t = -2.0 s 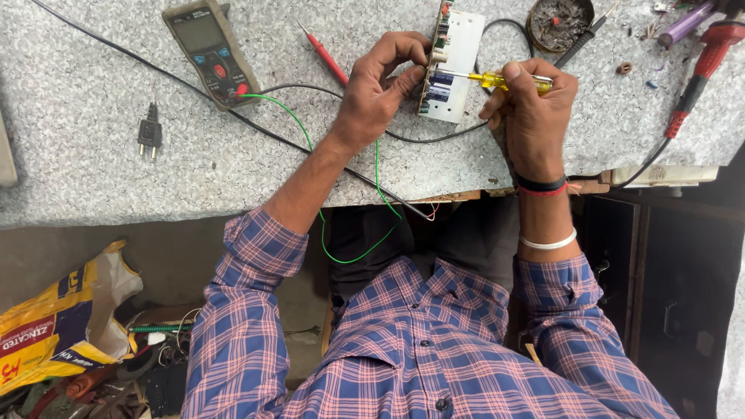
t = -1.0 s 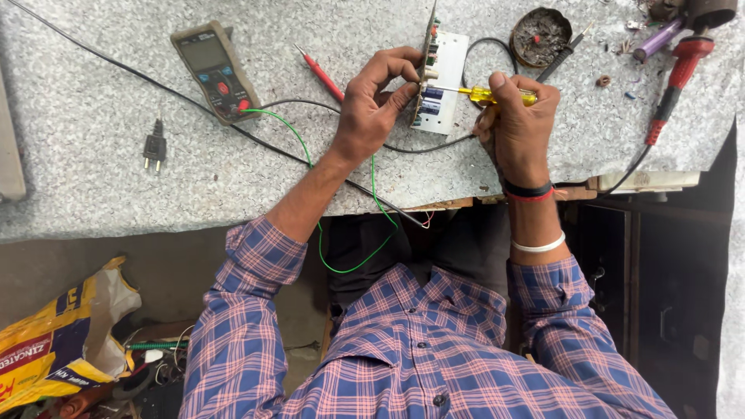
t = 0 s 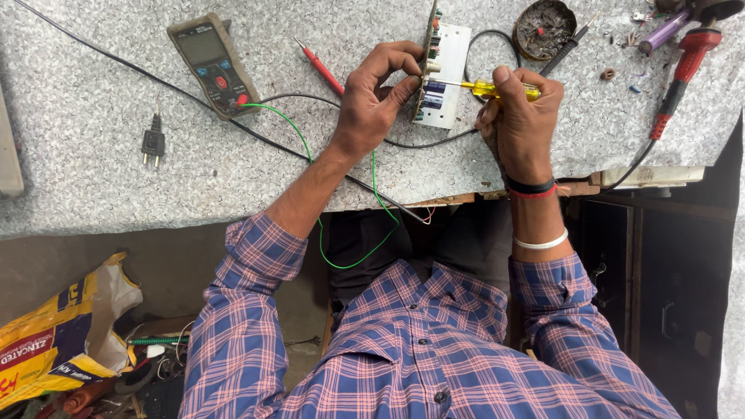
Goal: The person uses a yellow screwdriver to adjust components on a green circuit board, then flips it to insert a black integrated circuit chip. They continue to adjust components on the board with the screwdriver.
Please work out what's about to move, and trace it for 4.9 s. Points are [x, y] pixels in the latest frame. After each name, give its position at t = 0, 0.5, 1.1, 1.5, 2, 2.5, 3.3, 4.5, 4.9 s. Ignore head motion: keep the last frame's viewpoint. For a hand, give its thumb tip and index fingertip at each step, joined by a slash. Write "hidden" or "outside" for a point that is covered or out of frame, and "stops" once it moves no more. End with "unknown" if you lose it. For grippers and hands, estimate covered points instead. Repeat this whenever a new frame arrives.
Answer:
yellow screwdriver: [484, 88] [482, 90] [483, 87] [491, 85] [486, 80] [495, 77] [485, 90] [496, 79] [495, 84]
left hand: [422, 82]/[420, 74] [419, 82]/[419, 71] [417, 78]/[415, 69] [417, 76]/[416, 67] [418, 74]/[415, 70] [426, 84]/[421, 79] [412, 94]/[405, 91] [425, 89]/[420, 87] [426, 91]/[419, 90]
right hand: [503, 69]/[494, 100] [488, 82]/[487, 97] [476, 93]/[501, 70] [490, 86]/[522, 50] [488, 85]/[511, 53] [492, 87]/[550, 15] [490, 93]/[515, 39] [494, 86]/[545, 14] [490, 82]/[535, 18]

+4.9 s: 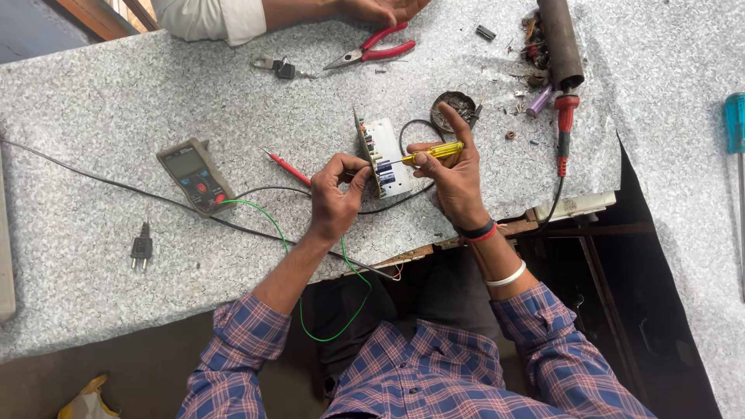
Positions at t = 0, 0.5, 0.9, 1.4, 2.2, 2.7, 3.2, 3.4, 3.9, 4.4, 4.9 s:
yellow screwdriver: [424, 156] [424, 163] [427, 160] [424, 165] [433, 158] [427, 165] [426, 166] [428, 166] [425, 176] [415, 173] [416, 174]
circuit board with metal heat sink: [382, 157] [383, 162] [386, 162] [390, 169] [394, 162] stops
left hand: [371, 170]/[365, 170] [367, 174]/[362, 172] [372, 174]/[365, 168] [368, 178]/[366, 172] [376, 171]/[373, 165] [375, 170]/[374, 165] [375, 169]/[374, 164] [375, 168]/[375, 163] [380, 169]/[376, 165] stops
right hand: [418, 156]/[441, 106] [418, 168]/[417, 150] [428, 168]/[425, 156] [424, 173]/[422, 160] [433, 163]/[436, 151] [428, 171]/[430, 159] [429, 171]/[431, 164] [428, 170]/[431, 166] [413, 184]/[417, 168] stops

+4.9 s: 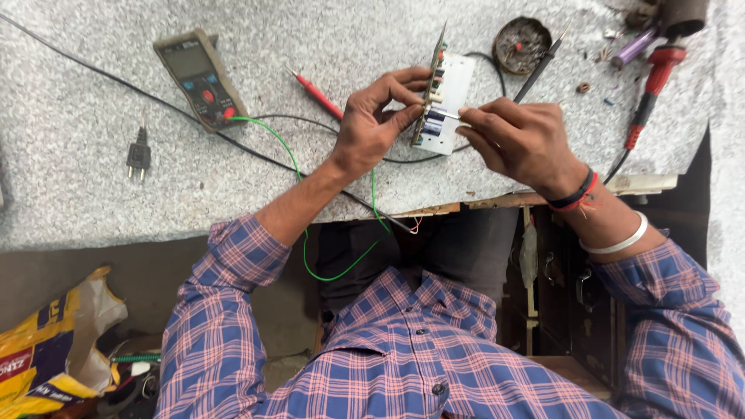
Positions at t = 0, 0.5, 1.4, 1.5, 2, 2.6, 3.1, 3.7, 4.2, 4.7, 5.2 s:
yellow screwdriver: [463, 120] [456, 119] [467, 108] [465, 109] [467, 112] [464, 114] [459, 112] [465, 106] [466, 108] [451, 111] [453, 110]
circuit board with metal heat sink: [442, 100] [439, 103] [446, 104] [447, 106] [444, 109] [440, 114] [439, 113] [442, 110] [444, 111] [430, 116] [426, 115]
left hand: [422, 111]/[422, 104] [418, 110]/[417, 107] [428, 119]/[422, 113] [429, 121]/[423, 115] [426, 127]/[424, 117] [421, 126]/[417, 121] [421, 126]/[417, 117] [422, 127]/[419, 114] [416, 125]/[421, 115] [408, 129]/[407, 128] [404, 124]/[400, 126]
right hand: [460, 131]/[465, 117] [459, 125]/[457, 123] [440, 111]/[447, 106] [438, 114]/[445, 110] [441, 117]/[441, 113] [436, 122]/[440, 113] [432, 121]/[439, 115] [437, 116]/[442, 114] [437, 117]/[442, 114] [428, 128]/[430, 122] [427, 124]/[429, 116]

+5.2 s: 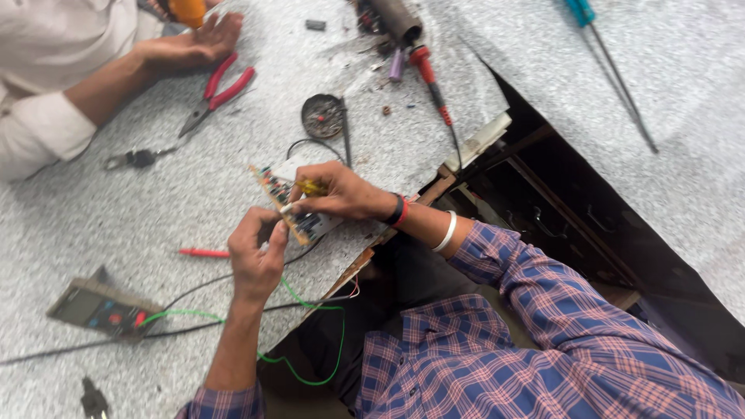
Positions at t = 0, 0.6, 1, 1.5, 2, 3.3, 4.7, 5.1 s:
yellow screwdriver: [309, 186] [301, 153] [300, 173] [312, 172] stops
circuit board with metal heat sink: [292, 204] [292, 191] [275, 193] [281, 185] [281, 187] stops
left hand: [281, 222]/[281, 225] [271, 207]/[271, 213] [241, 202]/[243, 205] [255, 197]/[258, 197] [258, 199]/[261, 200] [261, 203]/[261, 209] [269, 205]/[266, 213] [268, 205]/[266, 214]
right hand: [297, 210]/[295, 202] [313, 161]/[307, 157] [301, 175]/[304, 167] [308, 165]/[318, 169] [307, 168]/[313, 170] [308, 177]/[317, 178] [314, 170]/[317, 173] [312, 168]/[314, 174]

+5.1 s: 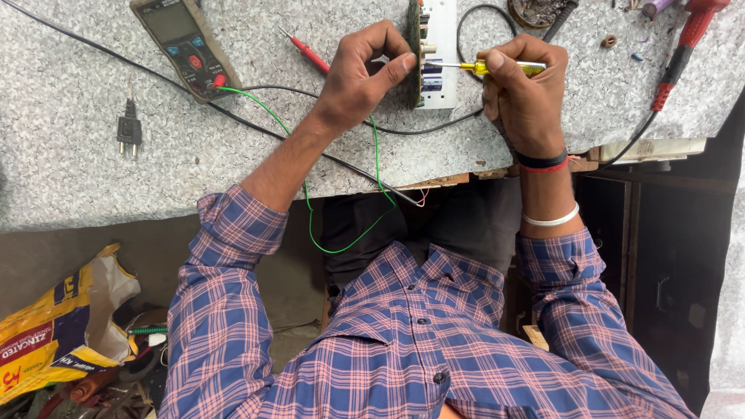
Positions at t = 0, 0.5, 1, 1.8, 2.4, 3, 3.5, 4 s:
yellow screwdriver: [484, 68] [484, 66] [485, 69] [483, 67] [474, 86] [479, 83] [475, 74] [482, 70]
circuit board with metal heat sink: [433, 54] [434, 53] [435, 52] [434, 53] [419, 64] [402, 64] [415, 59] [427, 58]
left hand: [413, 61]/[401, 69] [414, 62]/[402, 68] [415, 63]/[402, 70] [411, 63]/[400, 72] [387, 72]/[380, 78] [372, 73]/[363, 77] [385, 72]/[378, 78] [399, 69]/[393, 74]
right hand: [492, 55]/[482, 64] [491, 54]/[483, 63] [493, 56]/[483, 62] [491, 56]/[482, 63] [471, 84]/[462, 82] [469, 97]/[468, 86] [464, 84]/[471, 60] [482, 73]/[484, 65]

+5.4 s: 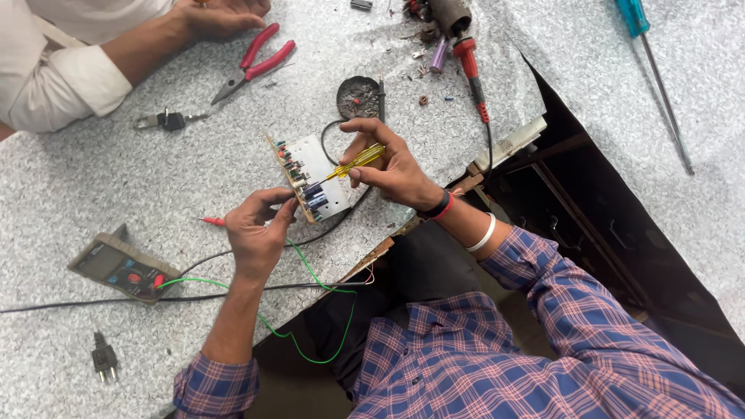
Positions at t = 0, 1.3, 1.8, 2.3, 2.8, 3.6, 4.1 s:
yellow screwdriver: [347, 168] [352, 165] [348, 170] [348, 170] [349, 170] [354, 153] [348, 144]
left hand: [295, 201]/[292, 193] [300, 195]/[294, 194] [301, 195]/[296, 194] [300, 196]/[295, 193] [299, 197]/[295, 193] [294, 184]/[290, 179] [297, 182]/[290, 176]
right hand: [350, 172]/[342, 124] [357, 166]/[350, 120] [352, 172]/[342, 129] [352, 173]/[342, 130] [354, 170]/[343, 128] [361, 151]/[361, 108] [352, 143]/[362, 92]

